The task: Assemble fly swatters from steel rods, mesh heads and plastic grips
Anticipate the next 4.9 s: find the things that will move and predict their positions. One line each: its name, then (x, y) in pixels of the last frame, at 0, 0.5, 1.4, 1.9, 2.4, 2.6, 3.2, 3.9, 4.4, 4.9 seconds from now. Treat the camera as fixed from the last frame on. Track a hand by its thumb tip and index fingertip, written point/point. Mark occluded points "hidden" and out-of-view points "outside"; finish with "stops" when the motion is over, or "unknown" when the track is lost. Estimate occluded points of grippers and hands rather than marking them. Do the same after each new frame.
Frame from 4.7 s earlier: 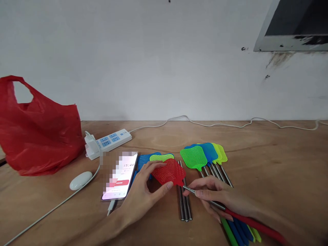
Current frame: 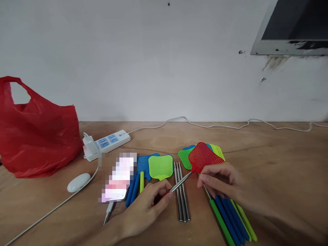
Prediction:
red fly swatter: (203, 160) (211, 157) (213, 166) (220, 165) (215, 180) (217, 175) (224, 179) (225, 181) (228, 178) (224, 186)
left hand: (174, 192)/(173, 199) (178, 197)/(171, 210) (173, 206)/(168, 212) (169, 210)/(162, 219) (163, 214)/(157, 218) (158, 213)/(152, 221) (146, 184)/(146, 199) (142, 188)/(144, 208) (147, 173)/(146, 195) (150, 180)/(148, 202)
right hand: (199, 176)/(199, 190) (189, 193)/(190, 177) (191, 190)/(193, 192) (198, 189)/(203, 192) (204, 187)/(199, 170) (214, 163)/(213, 147) (216, 166)/(214, 170) (215, 168)/(213, 171) (221, 165)/(215, 167) (216, 172)/(213, 174)

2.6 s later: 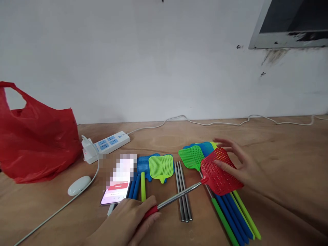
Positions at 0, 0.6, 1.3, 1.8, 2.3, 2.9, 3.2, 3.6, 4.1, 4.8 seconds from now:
red fly swatter: (218, 174) (223, 178) (226, 180) (230, 177) (226, 185) (223, 189) (222, 189) (222, 186) (220, 169) (198, 140)
left hand: (159, 215)/(153, 222) (145, 186)/(147, 201) (142, 190)/(145, 210) (146, 174)/(146, 197) (149, 182)/(148, 203) (146, 176)/(142, 202) (147, 177)/(141, 203) (150, 179)/(143, 204) (172, 191)/(158, 209) (168, 188)/(163, 201)
right hand: (215, 161)/(213, 145) (216, 164)/(215, 169) (216, 167)/(213, 169) (222, 163)/(216, 166) (216, 170)/(213, 173) (212, 174)/(210, 175) (212, 175)/(211, 175) (212, 171)/(210, 174) (224, 149)/(212, 154) (199, 156)/(194, 156)

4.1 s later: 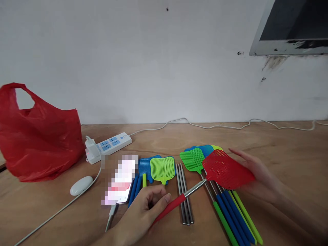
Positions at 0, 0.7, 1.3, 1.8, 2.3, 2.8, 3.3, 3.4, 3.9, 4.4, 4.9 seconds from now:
red fly swatter: (222, 171) (199, 142) (194, 151) (198, 152) stops
lime green plastic grip: (145, 180) (145, 180) (145, 180) (153, 185) (161, 190) (159, 189) (161, 185) (162, 182) (166, 187) (165, 192) (167, 198)
steel rod: (187, 195) (187, 195) (187, 195) (187, 195) (187, 195) (186, 194) (197, 193) (199, 188) (195, 169) (192, 173) (191, 184)
left hand: (174, 192)/(160, 211) (170, 189)/(164, 203) (154, 175)/(152, 173) (157, 180)/(165, 174) (164, 188)/(165, 189) (170, 191)/(171, 197) (169, 185)/(169, 196) (168, 185)/(168, 199) (170, 191)/(168, 206) (173, 194)/(169, 208) (176, 199)/(171, 210)
right hand: (225, 152)/(214, 157) (201, 158)/(196, 159) (204, 167)/(212, 174) (207, 169)/(215, 176) (208, 165)/(216, 169) (188, 186)/(192, 189) (193, 184)/(199, 190) (192, 179)/(201, 185) (199, 158)/(193, 170) (195, 166)/(194, 170) (187, 189)/(188, 185)

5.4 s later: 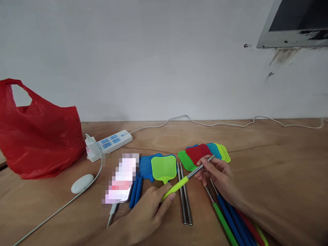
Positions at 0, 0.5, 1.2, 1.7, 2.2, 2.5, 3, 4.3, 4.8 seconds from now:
lime green plastic grip: (175, 188) (190, 197) (227, 204) (227, 205) (243, 216) (244, 215) (243, 212) (245, 226) (245, 228)
steel rod: (200, 167) (206, 162) (205, 163) (204, 163) (196, 189) (196, 192) (197, 189) (198, 197) (199, 198)
lime green mesh head: (164, 168) (164, 168) (167, 182) (166, 178) (162, 172) (161, 171) (158, 167) (160, 172) (160, 173)
left hand: (175, 196)/(172, 207) (171, 188)/(173, 192) (170, 197)/(166, 169) (170, 195)/(167, 165) (169, 183)/(160, 159) (168, 181)/(159, 159) (160, 168)/(153, 152) (156, 168)/(153, 157) (156, 168)/(153, 154)
right hand: (203, 159)/(199, 164) (203, 160)/(200, 169) (202, 157)/(204, 174) (200, 159)/(193, 159) (191, 190)/(179, 189) (193, 194)/(180, 195) (191, 188)/(181, 190) (188, 193)/(178, 194) (187, 193)/(180, 199)

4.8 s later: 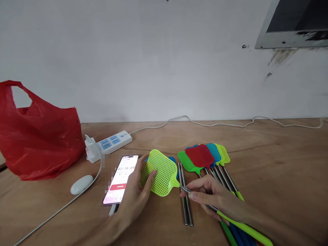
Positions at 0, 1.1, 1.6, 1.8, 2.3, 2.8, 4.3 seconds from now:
lime green plastic grip: (245, 228) (165, 191) (161, 186) (164, 187) (164, 197) hidden (157, 205)
steel rod: (198, 198) (187, 177) (182, 175) (181, 177) (180, 191) (184, 197) (180, 196)
lime green mesh head: (159, 173) (221, 157) (213, 158) (223, 158) (219, 165) (231, 170) (221, 183)
left hand: (155, 169)/(153, 154) (173, 190)/(173, 197) (168, 185)/(166, 192) (167, 187)/(166, 193) (166, 200)/(167, 200) (166, 205)/(165, 206) (163, 205)/(160, 216)
right hand: (187, 193)/(180, 199) (192, 173)/(185, 176) (195, 182)/(196, 193) (189, 180)/(181, 170) (191, 190)/(194, 188) (201, 191)/(206, 199) (207, 180)/(206, 179)

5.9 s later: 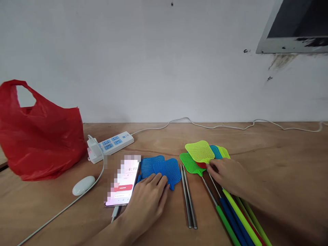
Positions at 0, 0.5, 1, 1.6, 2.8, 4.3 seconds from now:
lime green plastic grip: (242, 218) (242, 231) stops
steel rod: (190, 197) (190, 197) (195, 202) (202, 202) (207, 200) (200, 182)
blue plastic grip: hidden hidden hidden hidden (162, 196) (177, 198)
left hand: (166, 185)/(165, 192) (167, 187)/(170, 177) (168, 188)/(167, 174) (160, 182)/(166, 170) (163, 195)/(168, 191) (181, 198)/(174, 199)
right hand: (209, 165)/(216, 176) (202, 175)/(200, 174) (194, 198)/(191, 198) (195, 196)/(198, 199) (202, 194)/(197, 189) (200, 180)/(196, 183)

